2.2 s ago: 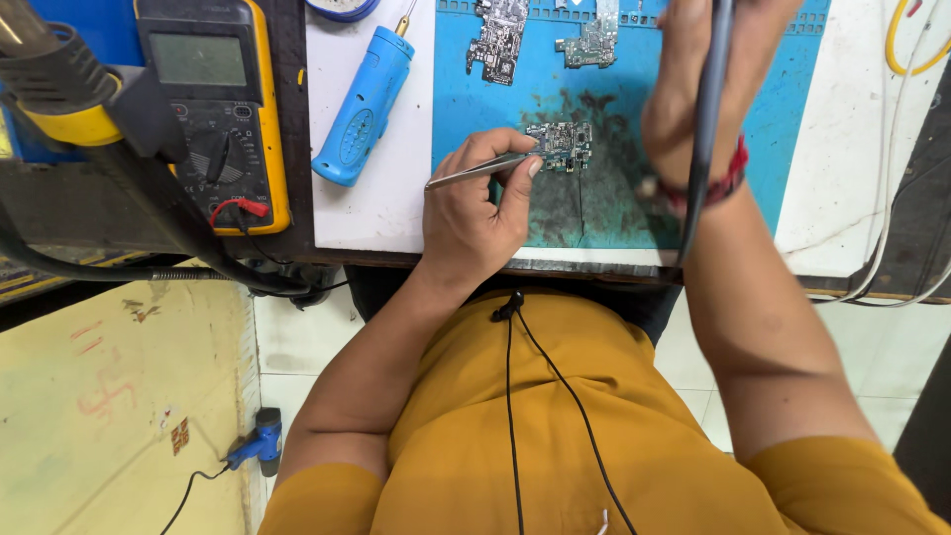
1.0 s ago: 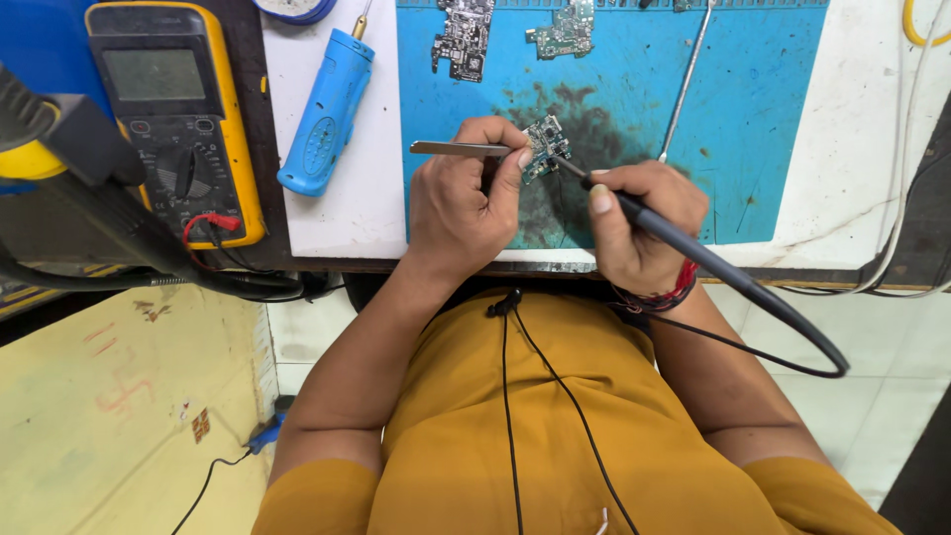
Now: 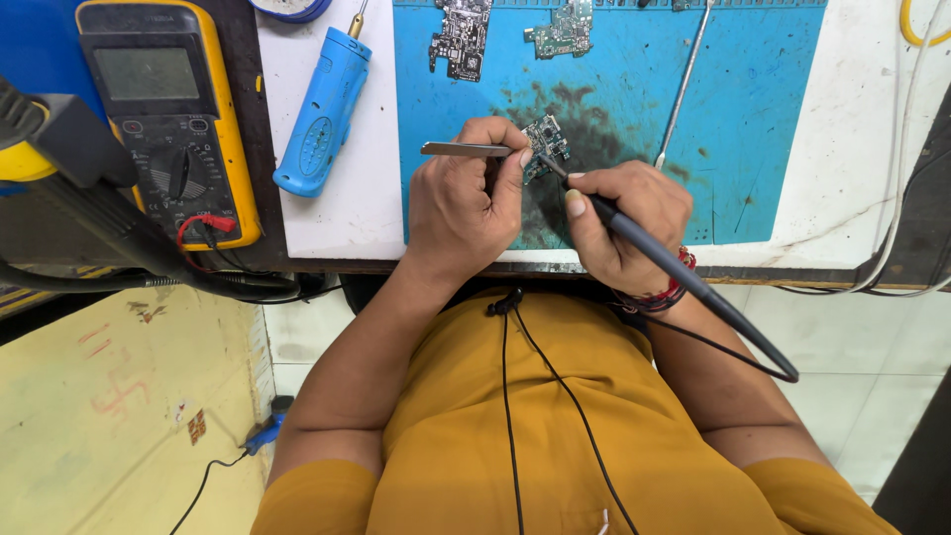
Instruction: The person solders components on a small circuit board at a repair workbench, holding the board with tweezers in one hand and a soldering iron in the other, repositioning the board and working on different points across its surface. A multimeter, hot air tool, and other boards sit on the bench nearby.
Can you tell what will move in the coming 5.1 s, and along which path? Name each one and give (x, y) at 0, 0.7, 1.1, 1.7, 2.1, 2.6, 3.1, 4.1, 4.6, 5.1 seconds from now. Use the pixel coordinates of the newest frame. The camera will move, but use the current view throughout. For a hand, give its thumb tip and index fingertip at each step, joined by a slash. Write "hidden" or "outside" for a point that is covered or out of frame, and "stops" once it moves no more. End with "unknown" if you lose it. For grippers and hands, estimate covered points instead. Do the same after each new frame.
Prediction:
small green circuit board: (539, 149) (540, 147) (541, 147) (539, 146) (540, 146) (540, 146) (542, 150) (557, 125) stops
metal tweezers: (480, 150) (479, 150) (479, 150) (478, 148) (482, 146) (482, 145) (482, 143) (493, 132) stops
dark grey corded soldering iron: (636, 235) (637, 233) (634, 236) (637, 232) (641, 230) (637, 229) (641, 241) (671, 211) stops
left hand: (525, 150)/(515, 144) (525, 149)/(515, 143) (525, 150)/(515, 143) (521, 146)/(514, 141) (523, 148)/(515, 141) (524, 146)/(516, 138) (525, 149)/(517, 144) (542, 120)/(535, 117) stops
right hand: (575, 187)/(584, 181) (577, 185)/(584, 179) (576, 186)/(583, 179) (580, 183)/(584, 177) (578, 185)/(585, 179) (579, 183)/(585, 178) (578, 190)/(585, 184) (601, 160)/(609, 153) (595, 169)/(603, 161) (594, 167)/(603, 161)

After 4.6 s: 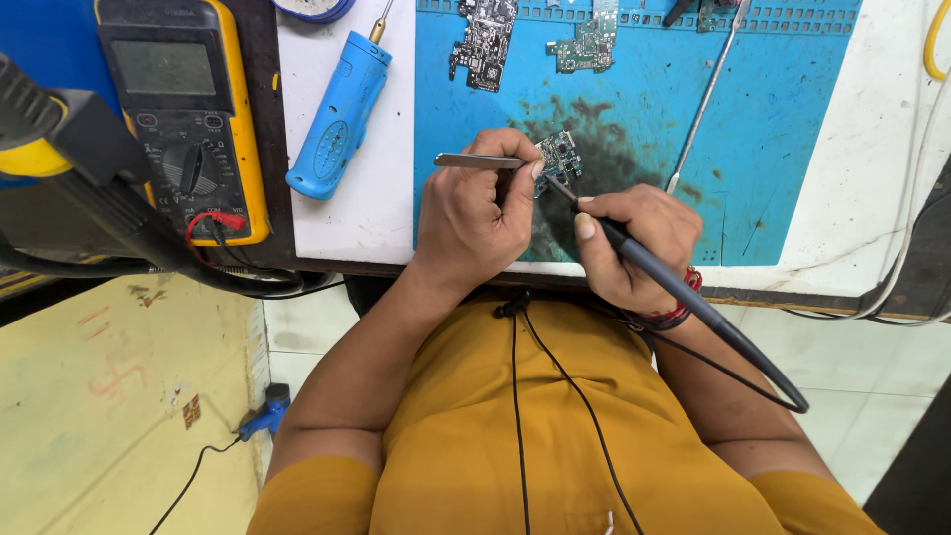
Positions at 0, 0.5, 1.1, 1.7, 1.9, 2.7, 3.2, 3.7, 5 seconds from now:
metal tweezers: (492, 162) (491, 164) (487, 164) (451, 180) (421, 156) (477, 141) stops
dark grey corded soldering iron: (648, 263) (651, 258) (650, 259) (632, 231) (653, 251) (648, 267) (643, 263) (633, 259) (636, 255)
left hand: (537, 162)/(528, 162) (535, 166)/(528, 161) (531, 165)/(523, 159) (516, 170)/(506, 152) (491, 168)/(476, 151) outside (720, 524)/(736, 531) (558, 191)/(561, 178) outside
right hand: (586, 209)/(594, 203) (585, 207)/(594, 203) (591, 204)/(598, 195) (592, 204)/(646, 144) (605, 214)/(628, 166) (591, 219)/(586, 211) (583, 211)/(581, 204) (576, 207)/(575, 197) (581, 221)/(608, 196)

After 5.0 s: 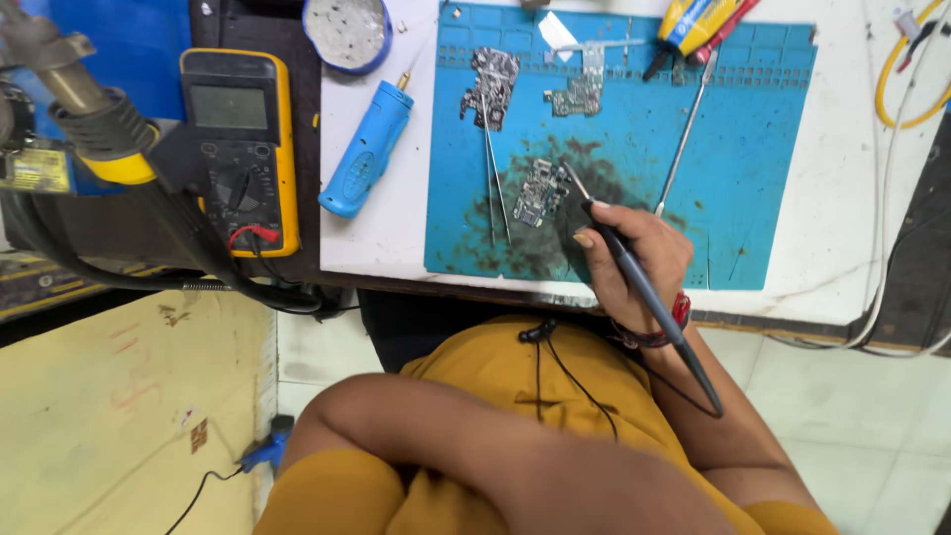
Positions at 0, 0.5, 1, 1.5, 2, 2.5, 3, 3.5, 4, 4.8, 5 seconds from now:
dark grey corded soldering iron: (626, 262) (642, 277) (641, 275) (640, 274) (637, 270) (645, 268) (658, 260) (660, 253) (643, 271) stops
left hand: outside (491, 188)/(489, 169) (525, 232)/(518, 194) (531, 227)/(521, 193) (531, 227)/(519, 194) (536, 227)/(521, 188) (550, 234)/(535, 159) (549, 219)/(550, 156) stops
right hand: (577, 232)/(600, 210) (587, 238)/(591, 230) (586, 231)/(591, 232) (584, 226)/(589, 226) (582, 224)/(588, 225) (595, 221)/(600, 216) (617, 218)/(629, 198) (615, 207)/(636, 188) (591, 225)/(595, 223) stops

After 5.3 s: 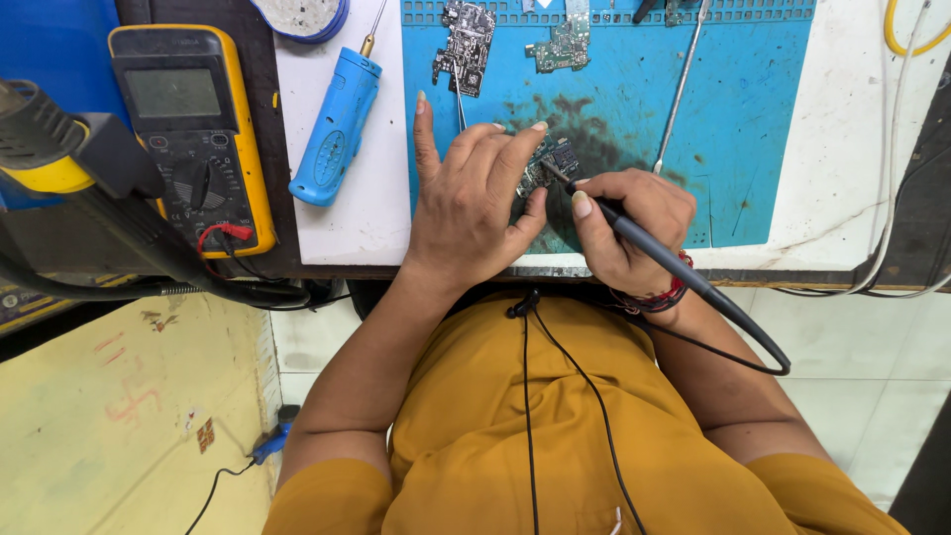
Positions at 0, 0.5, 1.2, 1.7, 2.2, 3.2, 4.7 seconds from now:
right hand: (582, 192)/(588, 192) (583, 197)/(600, 183) (568, 197)/(581, 192) (569, 196)/(582, 191) (571, 197)/(582, 193) (588, 187)/(609, 176) (593, 190)/(610, 183)

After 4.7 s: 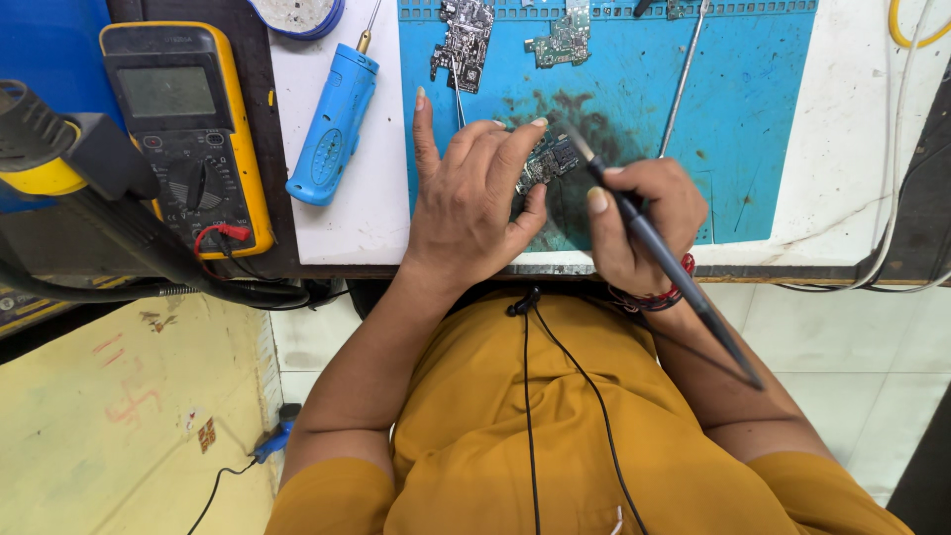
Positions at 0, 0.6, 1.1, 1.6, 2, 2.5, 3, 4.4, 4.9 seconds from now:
dark grey corded soldering iron: (646, 235) (668, 220) (661, 226) (653, 225) stops
left hand: (540, 185)/(536, 122) (519, 184)/(542, 127) stops

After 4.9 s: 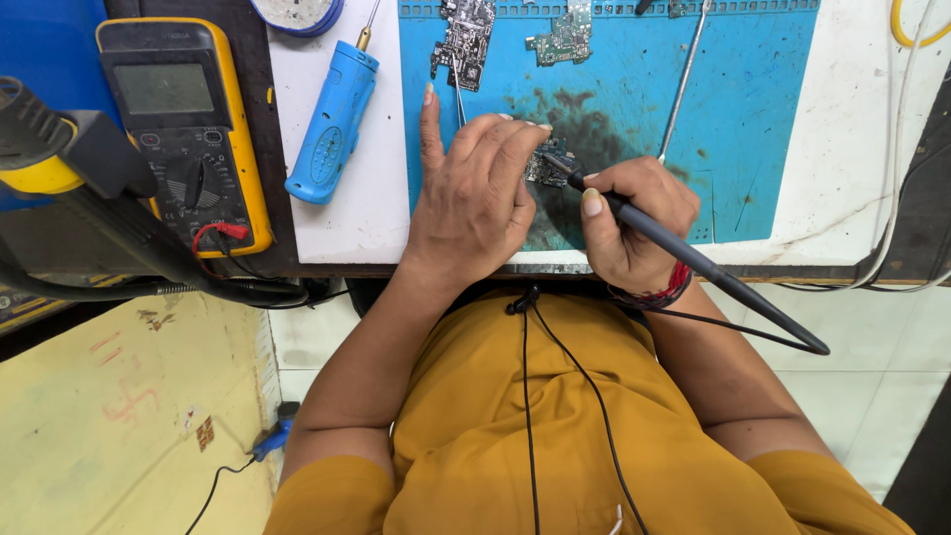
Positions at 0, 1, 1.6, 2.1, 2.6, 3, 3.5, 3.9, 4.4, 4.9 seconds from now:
right hand: (593, 185)/(597, 184) (594, 186)/(599, 185) (595, 186)/(599, 185) (594, 186)/(598, 185) (594, 186)/(599, 185) (594, 185)/(599, 184) (595, 186)/(599, 185) (594, 185)/(600, 184) (594, 186)/(598, 185) (606, 180)/(613, 167)

